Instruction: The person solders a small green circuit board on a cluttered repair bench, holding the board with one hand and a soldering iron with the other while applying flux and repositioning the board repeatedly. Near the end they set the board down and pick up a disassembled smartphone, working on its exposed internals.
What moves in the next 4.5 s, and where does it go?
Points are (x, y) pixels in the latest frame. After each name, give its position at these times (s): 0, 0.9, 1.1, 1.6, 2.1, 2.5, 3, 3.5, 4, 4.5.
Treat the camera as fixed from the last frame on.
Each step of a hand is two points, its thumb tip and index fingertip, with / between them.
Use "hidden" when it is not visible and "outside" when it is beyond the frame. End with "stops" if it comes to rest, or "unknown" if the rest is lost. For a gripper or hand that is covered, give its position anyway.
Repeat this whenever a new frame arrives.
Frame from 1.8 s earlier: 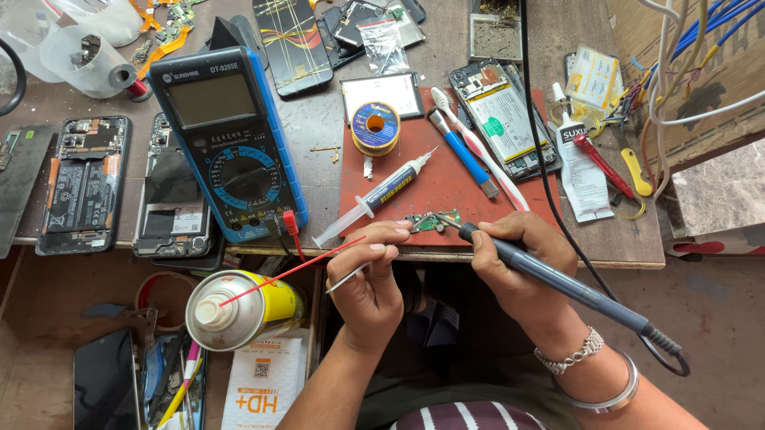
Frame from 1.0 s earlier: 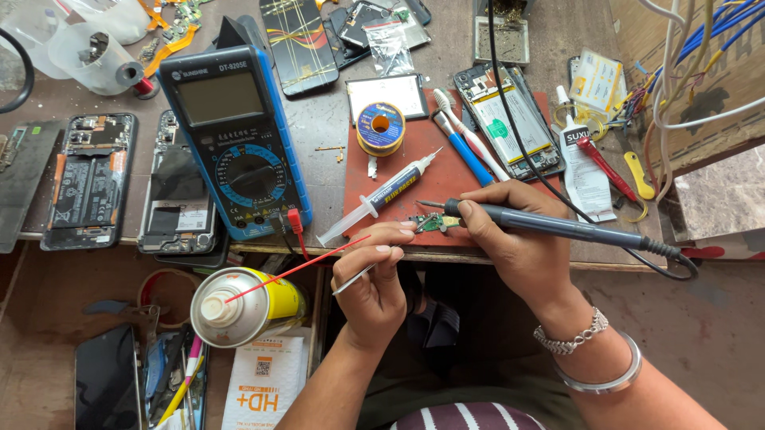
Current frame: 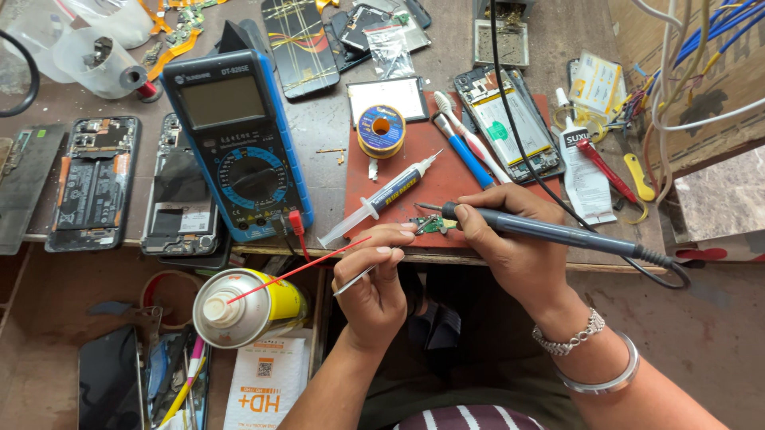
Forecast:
blue-grey soldering iron: (545, 231) (557, 243) (569, 267) (563, 277) (564, 275) (565, 275) (563, 279) (554, 290) stops
right hand: (464, 209)/(463, 204) (480, 215)/(481, 209) (492, 232)/(497, 229) (486, 237)/(494, 234) (486, 234)/(496, 234) (485, 234)/(495, 234) (485, 235)/(495, 234) (478, 239)/(493, 241) stops

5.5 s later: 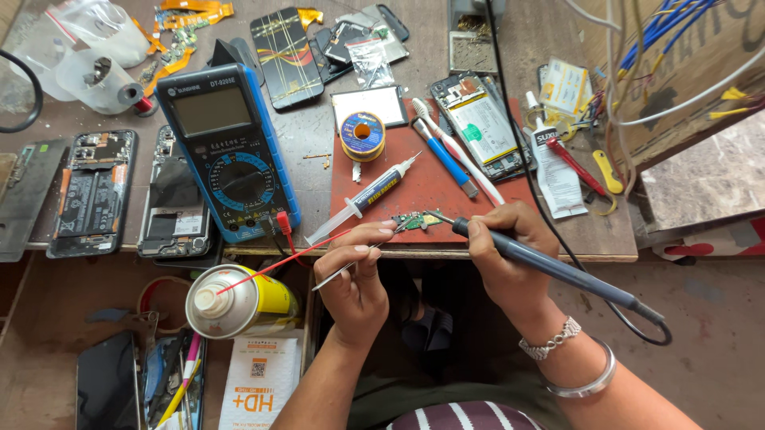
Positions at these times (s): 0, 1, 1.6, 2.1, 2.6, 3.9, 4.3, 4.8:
flux syringe with blue label: (366, 198) (366, 198) (366, 198) (366, 198) (366, 198) (394, 276) stops
metal tweezers: (350, 264) (288, 385) (270, 396) (259, 395) stops
left hand: (377, 251)/(361, 249) outside/(308, 425) outside unknown

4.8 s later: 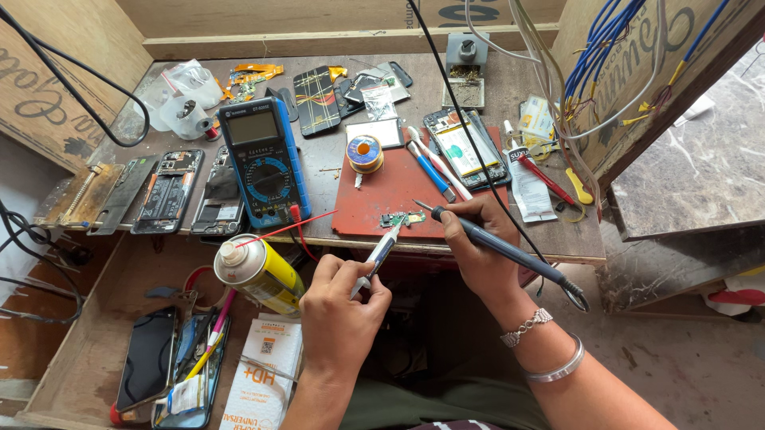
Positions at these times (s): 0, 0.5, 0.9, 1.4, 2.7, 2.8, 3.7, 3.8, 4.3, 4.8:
blue-grey soldering iron: (496, 245) (496, 246) (496, 246) (497, 245) (503, 228) (505, 231) (495, 237) (494, 236) (467, 219) (454, 210)
small green circuit board: (403, 219) (403, 219) (403, 219) (403, 219) (399, 216) (400, 215) (398, 218) (397, 218) (393, 219) (387, 207)
flux syringe with blue label: (375, 257) (373, 257) (373, 256) (359, 227) (358, 184) stops
left hand: (373, 278)/(370, 267) (374, 274)/(368, 263) (373, 272)/(369, 261) (361, 245)/(350, 231) (376, 220)/(372, 201) (376, 220)/(372, 203) (379, 230)/(375, 221) (378, 231)/(376, 222) (374, 237)/(372, 224) (372, 224)/(369, 214)
right hand: (446, 216)/(451, 213) (446, 216)/(450, 213) (446, 216)/(450, 213) (446, 215)/(450, 213) (451, 199)/(452, 198) (455, 201)/(456, 199) (446, 207)/(449, 201) (444, 206)/(448, 201) (421, 201)/(428, 184) (415, 187)/(422, 169)

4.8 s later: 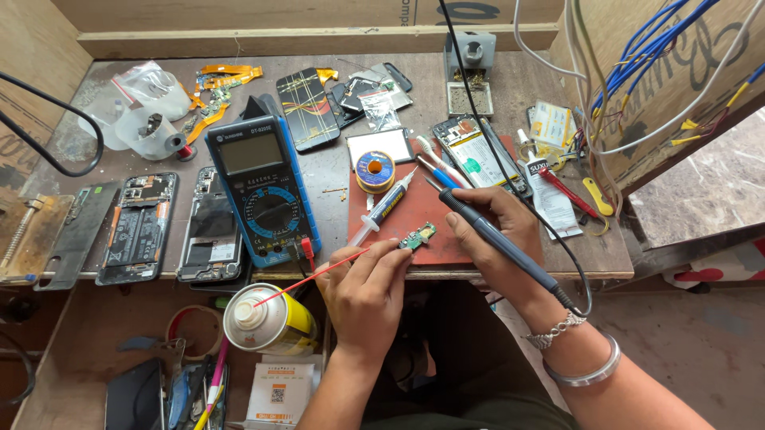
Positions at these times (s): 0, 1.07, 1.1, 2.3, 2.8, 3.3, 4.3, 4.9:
blue-grey soldering iron: (500, 242) (490, 228) (492, 225) (483, 199) (547, 243) (531, 259) (536, 280) (534, 279)
small green circuit board: (417, 238) (422, 242) (422, 242) (422, 242) (423, 240) (423, 240) hidden (427, 253)
flux syringe with blue label: (381, 210) (384, 224) (383, 224) (381, 226) (375, 228) stops
left hand: (406, 261)/(404, 251) (380, 241)/(379, 223) (380, 241)/(379, 224) (387, 241)/(380, 213) (413, 260)/(405, 247) (419, 264)/(417, 253) unknown
right hand: (453, 218)/(458, 196) (446, 217)/(444, 196) (446, 214)/(443, 194) (431, 202)/(429, 185) (481, 227)/(483, 211) (471, 246)/(474, 229) (469, 262)/(476, 255) (467, 260)/(475, 254)

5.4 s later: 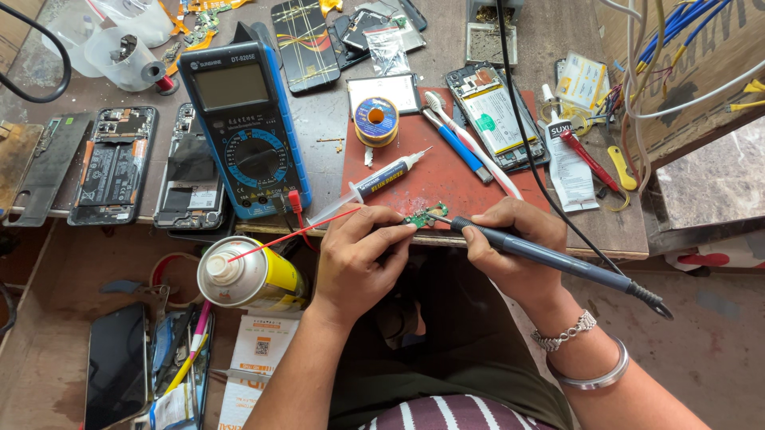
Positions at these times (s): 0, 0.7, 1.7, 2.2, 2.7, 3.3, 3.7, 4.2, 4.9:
blue-grey soldering iron: (540, 254) (536, 253) (536, 243) (537, 244) (538, 241) (537, 243) (538, 242) (540, 242) (554, 240)
left hand: (406, 237)/(409, 229) (406, 237)/(409, 229) (404, 237)/(409, 227) (404, 236)/(409, 226) (404, 236)/(409, 227) (403, 238)/(408, 227) (407, 237)/(410, 226) (408, 238)/(413, 224) (435, 248)/(414, 227)
right hand: (469, 228)/(479, 221) (466, 227)/(477, 220) (465, 221)/(472, 217) (466, 222)/(474, 218) (466, 220)/(474, 217) (465, 221)/(472, 219) (467, 220)/(474, 217) (468, 219)/(477, 216) (485, 215)/(495, 211)

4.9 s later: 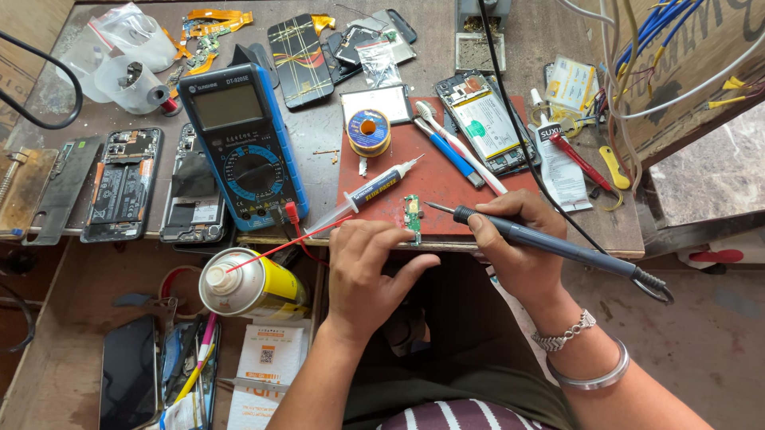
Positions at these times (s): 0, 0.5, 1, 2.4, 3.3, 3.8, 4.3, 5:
blue-grey soldering iron: (543, 241) (545, 243) (542, 257) (560, 249) (572, 248) stops
flux syringe with blue label: (366, 193) (366, 193) (366, 193) (369, 191) (382, 280) (409, 300) (406, 300) (407, 306)
left hand: (426, 253)/(404, 234) (415, 243)/(408, 184) (424, 250)/(404, 196) (387, 218)/(385, 193) (404, 306)/(381, 296) (412, 298)/(407, 300) (403, 317)/(413, 290) (375, 304)/(407, 324)
right hand: (475, 220)/(485, 215) (477, 220)/(487, 215) (471, 237)/(479, 229) (497, 214)/(513, 202) (504, 222)/(517, 209) stops

